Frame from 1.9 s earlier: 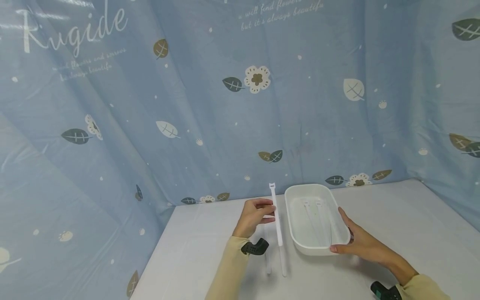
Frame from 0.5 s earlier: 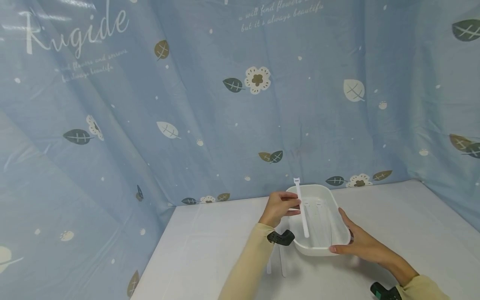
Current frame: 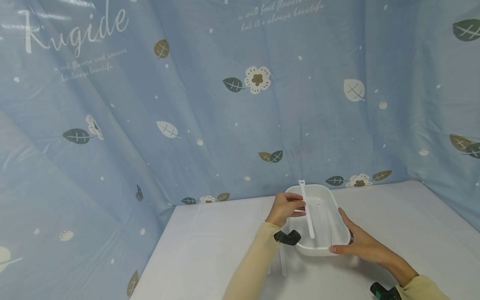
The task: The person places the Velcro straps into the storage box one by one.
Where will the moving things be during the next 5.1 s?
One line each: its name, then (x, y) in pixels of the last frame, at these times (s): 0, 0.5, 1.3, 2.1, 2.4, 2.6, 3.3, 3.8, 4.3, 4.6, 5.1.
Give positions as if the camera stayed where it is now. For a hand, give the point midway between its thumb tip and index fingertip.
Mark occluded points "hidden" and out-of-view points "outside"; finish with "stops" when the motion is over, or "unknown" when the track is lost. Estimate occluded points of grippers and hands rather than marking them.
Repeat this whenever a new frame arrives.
white Velcro strap: (307, 210) (312, 212) (315, 217) (317, 221) (317, 222) stops
left hand: (305, 203) (309, 206) (313, 212) (315, 215) (314, 215) (315, 216) (315, 218) (316, 212) (306, 206) (294, 204) (274, 201)

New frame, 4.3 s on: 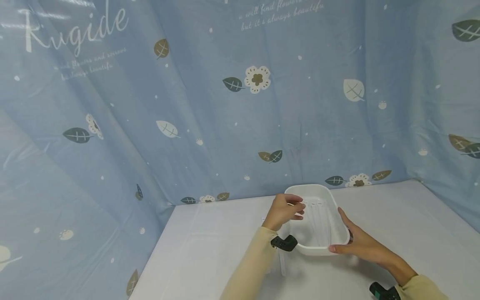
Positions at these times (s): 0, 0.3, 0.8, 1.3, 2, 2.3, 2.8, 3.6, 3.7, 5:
left hand: (305, 206) (294, 203) (274, 201) (260, 206) (251, 208) (251, 211) (251, 216) (255, 224) (257, 225) (264, 237)

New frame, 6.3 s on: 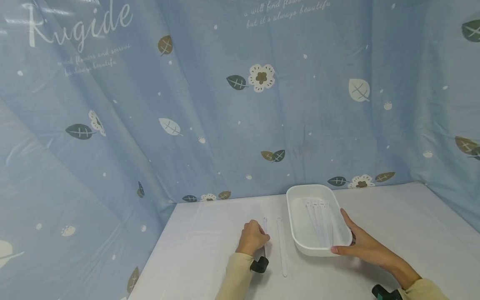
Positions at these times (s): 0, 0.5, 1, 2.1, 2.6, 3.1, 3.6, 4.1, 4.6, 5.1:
white Velcro strap: (267, 246) (268, 244) (268, 241) (271, 231) (274, 228) (276, 223) (282, 219) (289, 214) (296, 210) (303, 210)
left hand: (264, 240) (265, 237) (265, 233) (268, 225) (270, 220) (272, 214) (278, 209) (285, 204) (292, 201) (299, 201)

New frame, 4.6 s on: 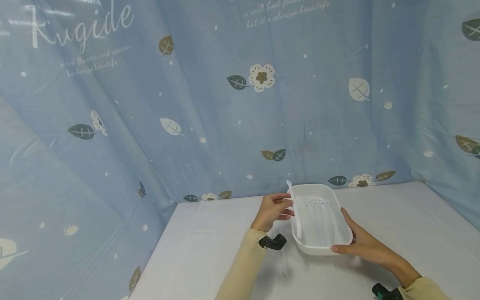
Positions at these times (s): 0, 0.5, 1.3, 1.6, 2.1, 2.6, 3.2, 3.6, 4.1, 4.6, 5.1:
white Velcro strap: (296, 209) (303, 209) (313, 213) (318, 216) (322, 219) (323, 220) (323, 221) (324, 224) (324, 224) (324, 224) hidden
left hand: (293, 200) (299, 200) (309, 206) (314, 208) (319, 211) (320, 213) (320, 214) (320, 215) (317, 209) (310, 203) (298, 198)

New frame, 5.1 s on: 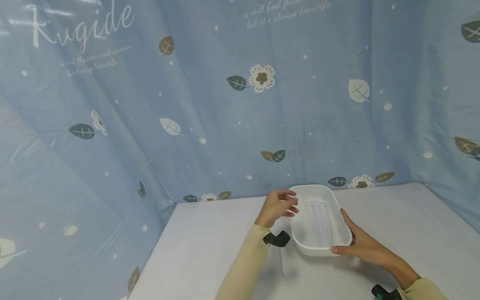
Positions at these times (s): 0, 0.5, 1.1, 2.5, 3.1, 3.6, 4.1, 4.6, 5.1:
left hand: (297, 199) (284, 199) (274, 201) (270, 215) (270, 219) (273, 224) (275, 228) (277, 230) (280, 234)

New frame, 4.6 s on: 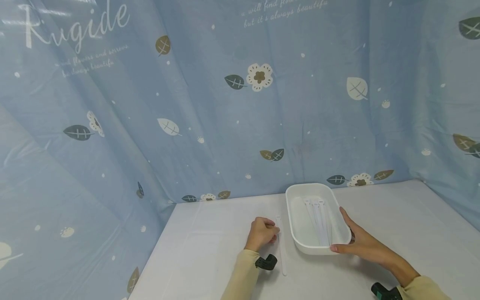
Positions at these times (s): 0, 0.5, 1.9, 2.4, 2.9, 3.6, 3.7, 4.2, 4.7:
white Velcro strap: (281, 246) (281, 246) (282, 246) (279, 246) (278, 244) (276, 239) (277, 238) (279, 233) (279, 229)
left hand: (276, 230) (279, 233) (280, 235) (276, 234) (275, 232) (272, 226) (272, 225) (274, 222) (275, 218)

